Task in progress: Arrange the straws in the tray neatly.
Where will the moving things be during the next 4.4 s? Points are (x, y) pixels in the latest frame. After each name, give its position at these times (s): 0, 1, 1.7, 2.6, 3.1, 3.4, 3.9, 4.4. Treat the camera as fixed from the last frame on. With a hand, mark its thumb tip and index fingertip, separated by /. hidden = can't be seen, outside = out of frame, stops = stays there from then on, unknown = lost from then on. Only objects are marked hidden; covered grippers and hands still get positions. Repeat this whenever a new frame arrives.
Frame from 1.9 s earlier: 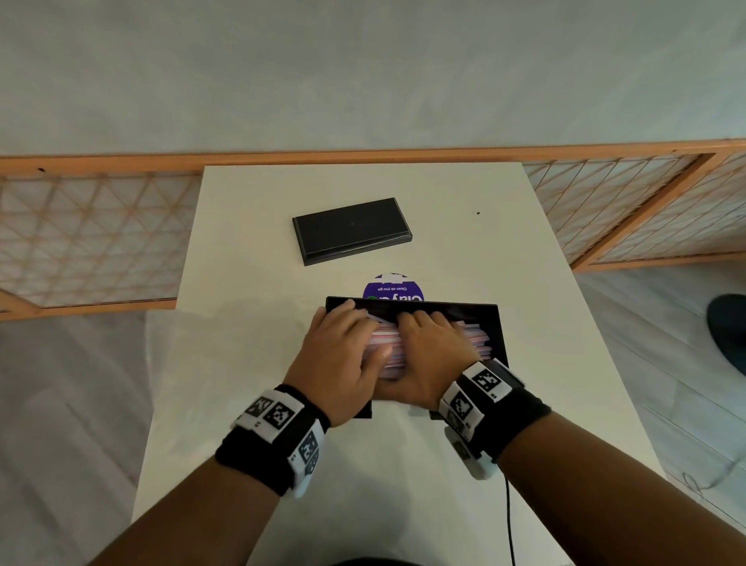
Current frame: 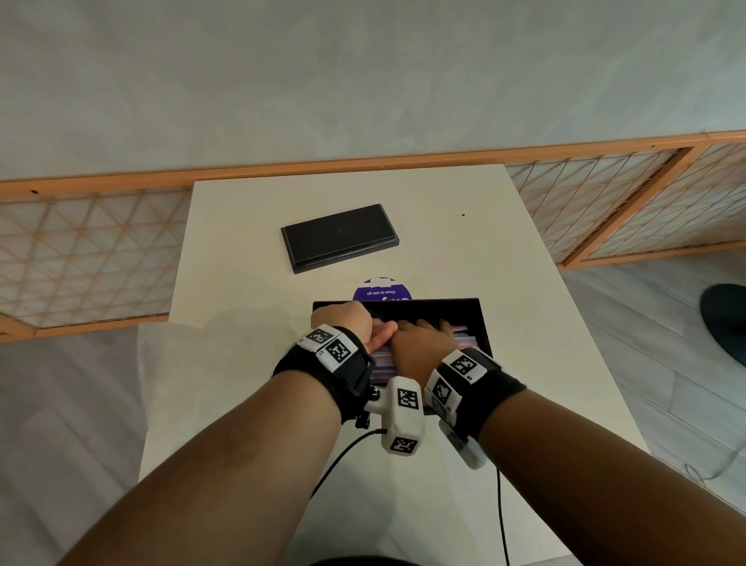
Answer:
bundle of pink and blue striped straws: (394, 352) (385, 353) (393, 355) (400, 360) (398, 377) (399, 388) (399, 383) (400, 381)
left hand: (353, 305)/(361, 310) (316, 298)/(326, 307) (373, 322)/(352, 321) (375, 417)/(373, 347) (398, 433)/(388, 367) (387, 433)/(380, 399) (391, 427)/(388, 384) (388, 425)/(387, 379)
right hand: (393, 368)/(394, 340) (360, 397)/(392, 333) (382, 408)/(400, 341) (405, 399)/(392, 333) (394, 429)/(389, 366) (407, 436)/(408, 394) (407, 427)/(404, 391) (405, 429)/(406, 389)

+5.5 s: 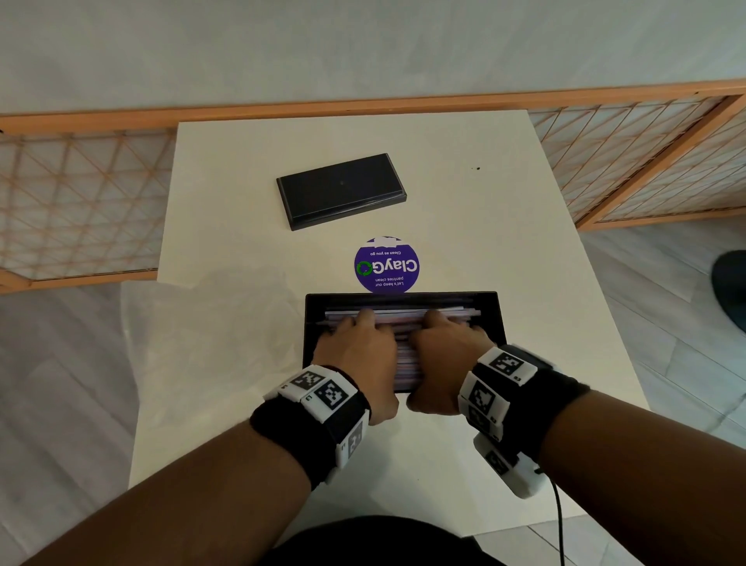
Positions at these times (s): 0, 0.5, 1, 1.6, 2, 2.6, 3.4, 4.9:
left hand: (387, 393)/(384, 345) (383, 394)/(393, 357) (380, 395)/(378, 359) (381, 395)/(380, 361) (378, 392)/(374, 347) (380, 392)/(378, 359) (381, 397)/(375, 369) (376, 398)/(379, 367)

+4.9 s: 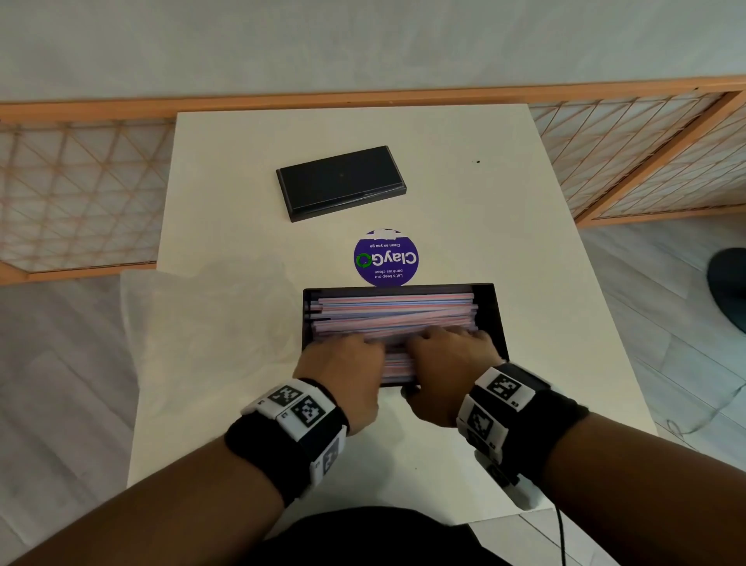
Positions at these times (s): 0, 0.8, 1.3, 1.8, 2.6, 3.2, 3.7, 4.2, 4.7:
left hand: (375, 386)/(378, 357) (376, 389)/(374, 370) (377, 391)/(374, 366) (377, 386)/(386, 360) (370, 389)/(370, 374) (372, 387)/(372, 365) (348, 391)/(353, 395) (371, 414)/(345, 294) (370, 391)/(344, 285)
right hand: (407, 387)/(410, 359) (409, 391)/(413, 371) (409, 392)/(405, 372) (410, 390)/(400, 363) (405, 389)/(399, 367) (410, 389)/(407, 380) (418, 394)/(410, 388) (372, 411)/(402, 332) (340, 413)/(363, 316)

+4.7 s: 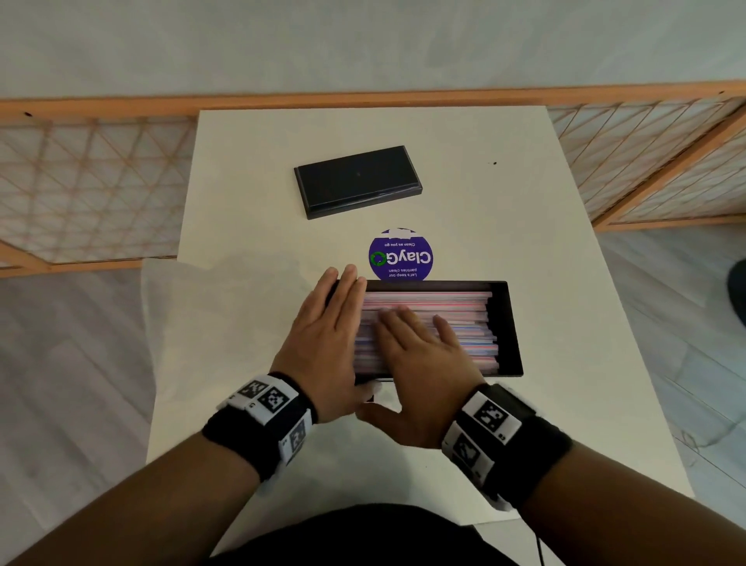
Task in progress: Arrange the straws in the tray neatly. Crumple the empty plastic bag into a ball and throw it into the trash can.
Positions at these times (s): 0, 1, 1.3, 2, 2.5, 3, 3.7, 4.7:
bundle of pink and blue striped straws: (414, 331) (399, 332) (405, 323) (400, 292) (401, 308) stops
black rectangular straw tray: (420, 331) (420, 331) (413, 325) (409, 291) (411, 308) stops
left hand: (383, 387)/(361, 281) (373, 371)/(345, 284) (317, 264)/(358, 284) (302, 240)/(345, 261) (294, 221)/(313, 265) (365, 233)/(383, 277) (395, 253)/(393, 308) (370, 222)/(371, 269)
right hand: (355, 406)/(378, 313) (410, 356)/(436, 295) (499, 330)/(502, 352) (500, 280)/(493, 287) (493, 274)/(503, 289) (420, 281)/(424, 299) (415, 271)/(418, 290) (422, 264)/(414, 274)

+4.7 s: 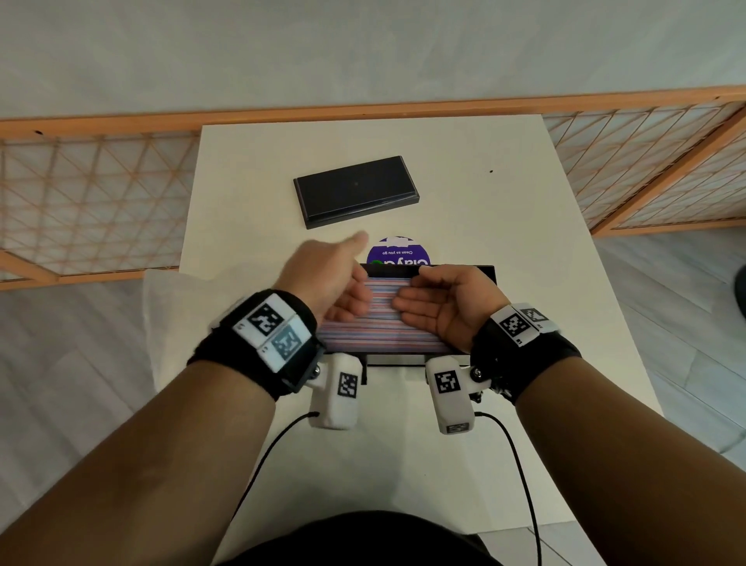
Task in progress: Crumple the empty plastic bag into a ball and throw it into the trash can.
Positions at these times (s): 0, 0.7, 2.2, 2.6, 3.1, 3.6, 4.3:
clear plastic bag: (200, 321) (227, 318) (430, 275) (385, 258) (350, 267) (291, 323) hidden
left hand: (364, 232)/(366, 277) (299, 348)/(249, 331) (443, 309)/(458, 179) (389, 276)/(365, 202) (394, 287)/(367, 182) (379, 317)/(392, 250) unknown
right hand: (416, 272)/(409, 282) (458, 228)/(462, 252) (409, 241)/(412, 253) (368, 258)/(377, 255) (351, 264)/(363, 244) (351, 277)/(332, 303) unknown

